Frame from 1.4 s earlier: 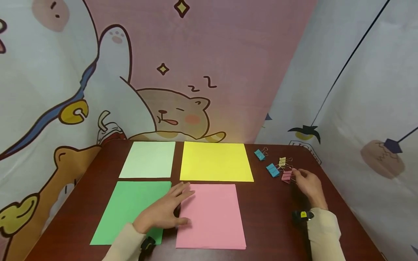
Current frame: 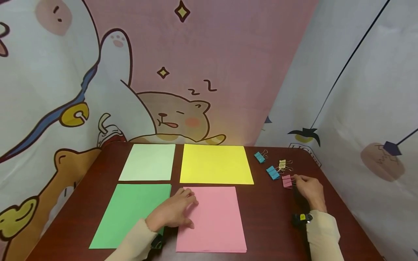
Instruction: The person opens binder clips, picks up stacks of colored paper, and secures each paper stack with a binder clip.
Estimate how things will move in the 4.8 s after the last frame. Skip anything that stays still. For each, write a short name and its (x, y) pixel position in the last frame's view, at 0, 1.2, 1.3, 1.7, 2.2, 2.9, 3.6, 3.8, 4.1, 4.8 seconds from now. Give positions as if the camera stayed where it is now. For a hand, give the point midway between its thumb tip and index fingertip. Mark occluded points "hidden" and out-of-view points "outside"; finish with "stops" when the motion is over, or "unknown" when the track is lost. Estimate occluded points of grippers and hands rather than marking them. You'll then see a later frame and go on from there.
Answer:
pink paper stack: (210, 217) (210, 217) (210, 217) (211, 217) (212, 217) (213, 216) (211, 211) (210, 207) (206, 200) (199, 186)
pink binder clip: (287, 181) (287, 176) (286, 176) (281, 172) (279, 167) (276, 167) (274, 165) (273, 163) (270, 164) (260, 165)
left hand: (200, 218) (198, 208) (198, 207) (198, 204) (197, 210) (201, 210) (202, 204) (200, 200) (195, 194) (187, 183)
right hand: (305, 176) (303, 169) (302, 170) (297, 170) (292, 168) (286, 168) (285, 166) (284, 166) (281, 166) (270, 167)

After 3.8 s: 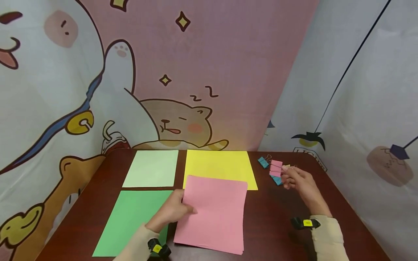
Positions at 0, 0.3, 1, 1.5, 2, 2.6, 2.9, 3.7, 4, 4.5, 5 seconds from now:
pink paper stack: (213, 213) (209, 206) (201, 191) (198, 184) (197, 183) (199, 186) (199, 186) (201, 188) (203, 189) (206, 193) (210, 199)
pink binder clip: (276, 168) (273, 169) (262, 170) (253, 172) (244, 175) (238, 180) (238, 179) (234, 184) (233, 184) (236, 187) (239, 193)
left hand: (203, 206) (198, 200) (189, 189) (186, 183) (185, 182) (187, 184) (187, 184) (189, 186) (191, 187) (191, 190) (196, 195)
right hand: (287, 170) (284, 170) (273, 172) (264, 174) (257, 179) (251, 184) (251, 184) (246, 187) (246, 187) (249, 189) (251, 193)

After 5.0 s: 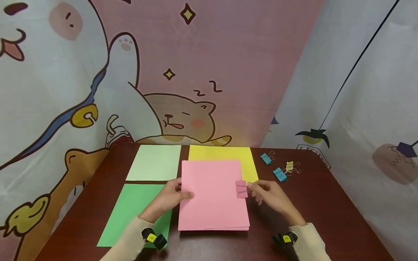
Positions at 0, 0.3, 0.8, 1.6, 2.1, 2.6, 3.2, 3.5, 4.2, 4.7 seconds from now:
pink paper stack: (213, 194) (215, 199) (217, 208) (220, 216) stops
pink binder clip: (242, 189) (243, 193) (245, 202) (247, 211) stops
left hand: (199, 190) (200, 194) (202, 203) (200, 213) (199, 216) (198, 215) (190, 200) (182, 194) (157, 197) (144, 202)
right hand: (254, 189) (255, 194) (257, 203) (259, 209) (259, 210) (259, 210) (263, 198) (268, 189) (284, 174) (291, 167)

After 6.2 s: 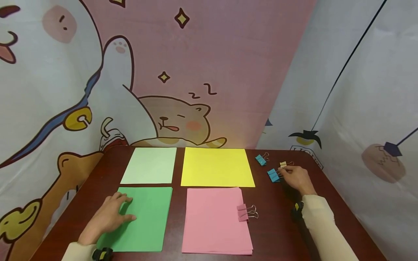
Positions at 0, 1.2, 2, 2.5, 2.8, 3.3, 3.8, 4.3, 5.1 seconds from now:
bright green paper stack: (137, 217) (138, 217) (138, 217) (140, 210) (142, 205) (146, 196) (154, 187) (166, 177) (182, 169)
large blue binder clip: (274, 175) (271, 177) (272, 178) (274, 176) (272, 174) (269, 172) (262, 168) (256, 165) (237, 164)
left hand: (138, 209) (128, 215) (123, 214) (125, 200) (129, 194) (131, 186) (140, 178) (153, 170) (168, 162)
right hand: (288, 169) (283, 173) (284, 179) (286, 176) (285, 175) (281, 172) (274, 169) (267, 165) (249, 163)

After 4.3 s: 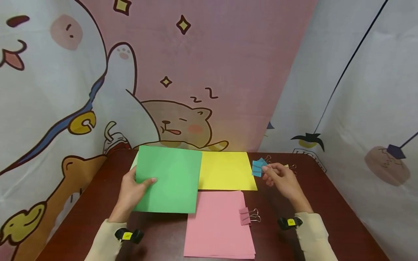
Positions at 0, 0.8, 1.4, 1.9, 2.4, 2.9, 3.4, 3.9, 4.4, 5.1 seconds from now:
bright green paper stack: (168, 180) (183, 172) (187, 172) (188, 172) (190, 173) (191, 175) (190, 176) (182, 181) (173, 190) (156, 202)
large blue binder clip: (257, 168) (239, 166) (231, 169) (226, 170) (225, 170) (223, 172) (221, 173) (213, 177) (202, 183) (186, 194)
left hand: (155, 172) (170, 165) (174, 165) (176, 166) (178, 167) (179, 167) (177, 167) (169, 171) (159, 181) (143, 193)
right hand: (269, 168) (250, 166) (243, 170) (240, 172) (239, 172) (236, 173) (234, 176) (225, 179) (214, 185) (199, 193)

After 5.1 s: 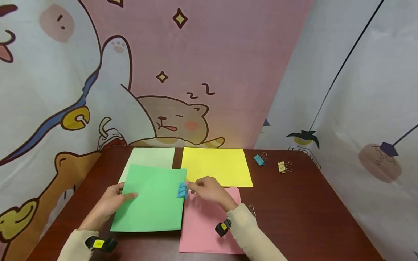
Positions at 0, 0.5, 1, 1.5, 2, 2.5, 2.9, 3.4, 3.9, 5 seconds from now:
bright green paper stack: (152, 199) (141, 209) (133, 217) stops
large blue binder clip: (182, 191) (171, 201) (166, 208) stops
left hand: (139, 190) (126, 199) (119, 208) (118, 212) (115, 217) (114, 213) (118, 192) (128, 177) (135, 169) (146, 162)
right hand: (195, 190) (182, 201) (175, 209) (174, 209) (174, 210) (175, 208) (182, 194) (208, 175) (234, 166) (263, 158)

